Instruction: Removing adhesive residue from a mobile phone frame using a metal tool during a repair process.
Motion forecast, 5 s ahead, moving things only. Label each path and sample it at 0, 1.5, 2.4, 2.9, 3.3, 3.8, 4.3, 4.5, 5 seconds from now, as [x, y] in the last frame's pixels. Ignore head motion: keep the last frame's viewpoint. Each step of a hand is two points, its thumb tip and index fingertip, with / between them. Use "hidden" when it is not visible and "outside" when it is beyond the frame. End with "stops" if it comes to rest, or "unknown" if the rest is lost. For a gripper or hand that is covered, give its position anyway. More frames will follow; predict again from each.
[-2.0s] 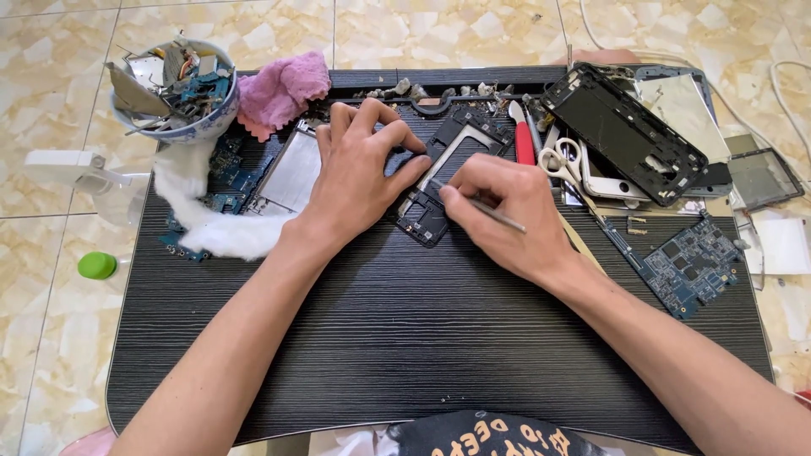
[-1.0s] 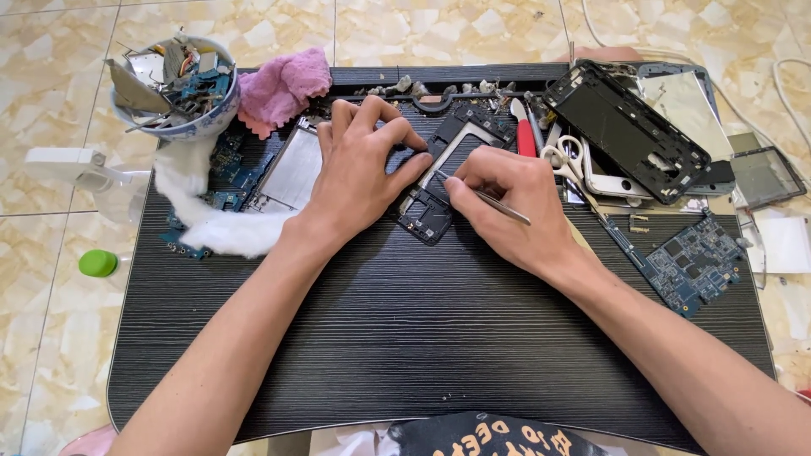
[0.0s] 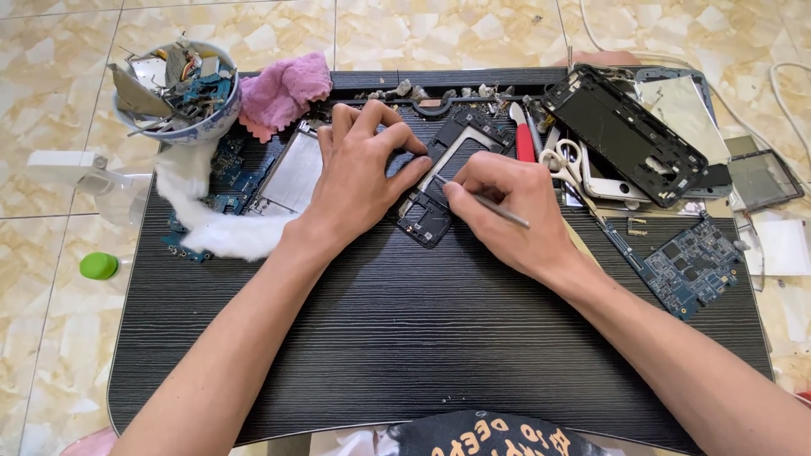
right hand: [452, 186]/[471, 212] [444, 194]/[460, 217] [451, 189]/[465, 213] [450, 181]/[470, 208] [446, 189]/[463, 211] [449, 184]/[467, 206] [439, 198]/[469, 221] stops

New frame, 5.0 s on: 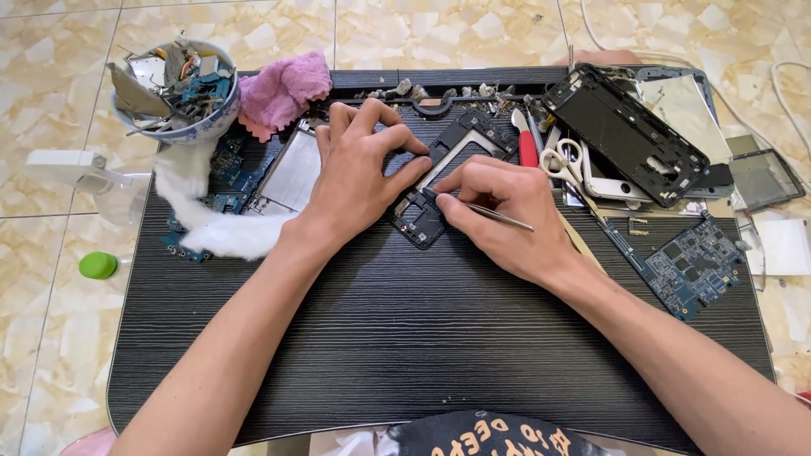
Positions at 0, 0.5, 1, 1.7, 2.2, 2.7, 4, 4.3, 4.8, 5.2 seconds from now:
metal tweezers: [482, 209] [484, 205] [482, 203] [482, 204] [478, 211] [479, 209] [488, 194] [484, 203] [479, 210] [475, 208]
right hand: [443, 195]/[469, 218] [444, 193]/[470, 217] [443, 189]/[471, 215] [443, 189]/[470, 217] [440, 196]/[469, 222] [441, 193]/[470, 218] [454, 178]/[480, 204] [447, 187]/[471, 213] stops

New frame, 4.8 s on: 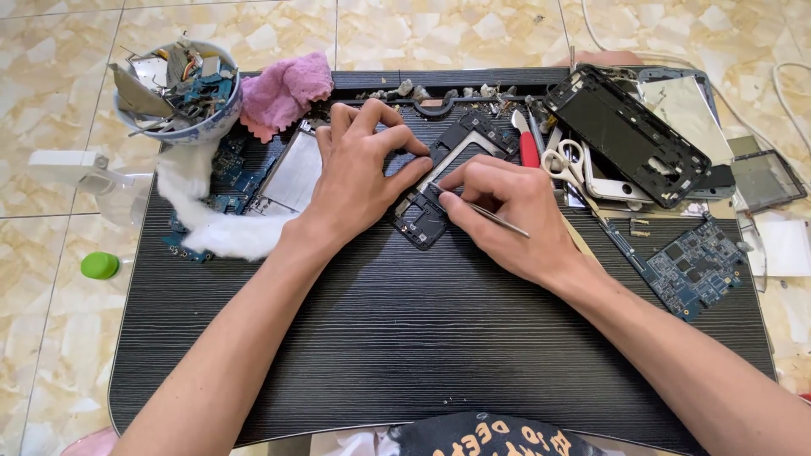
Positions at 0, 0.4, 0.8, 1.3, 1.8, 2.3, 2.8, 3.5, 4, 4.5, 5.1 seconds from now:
metal tweezers: [480, 209] [476, 206] [482, 196] [494, 196] [498, 198] [504, 189] [487, 199] [475, 209] [484, 198] [479, 211] [481, 204]
left hand: [431, 163]/[423, 157] [429, 160]/[422, 155] [429, 160]/[420, 155] [430, 159]/[422, 155] [410, 149]/[419, 137] [432, 159]/[441, 146] [422, 154]/[425, 151] [426, 158]/[422, 155] [433, 164]/[426, 154] [430, 160]/[425, 156] [430, 157]/[425, 151]
right hand: [443, 194]/[470, 219] [443, 188]/[469, 214] [445, 181]/[475, 209] [451, 181]/[475, 202] [483, 156]/[465, 189] [476, 182]/[482, 169] [465, 198]/[469, 194] [447, 197]/[463, 202] [461, 195]/[469, 193] [450, 202]/[455, 205] [451, 203]/[454, 204]

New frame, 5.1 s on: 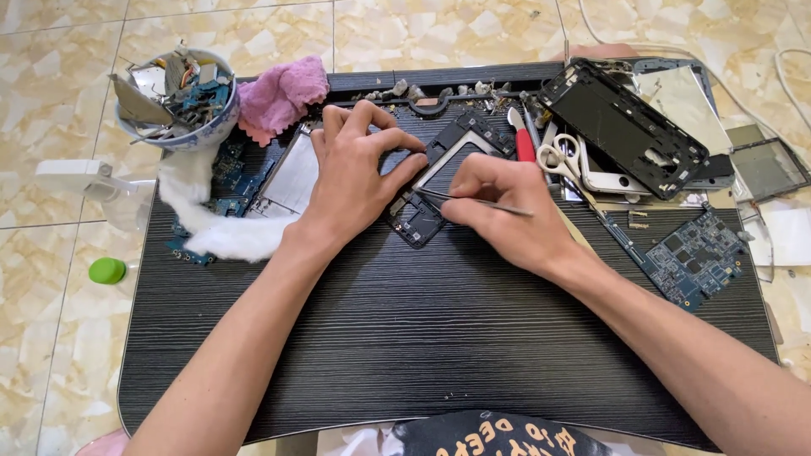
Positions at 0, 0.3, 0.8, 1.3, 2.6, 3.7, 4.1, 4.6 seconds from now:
black phone frame with silver strip: [450, 177] [447, 176] [434, 182] [435, 192] [438, 197] stops
metal tweezers: [476, 203] [473, 202] [471, 195] [478, 210] [495, 193] [472, 203] [473, 200] [473, 195]
left hand: [425, 157]/[420, 152] [425, 152]/[421, 150] [384, 138]/[401, 127] [390, 228]/[381, 169] [375, 149]/[379, 141] [411, 158]/[405, 149] stops
right hand: [446, 202]/[450, 203] [444, 206]/[451, 205] [446, 184]/[462, 198] [449, 203]/[460, 207] [455, 187]/[469, 183] [441, 193]/[457, 205] [443, 192]/[458, 202] [445, 189]/[460, 198]

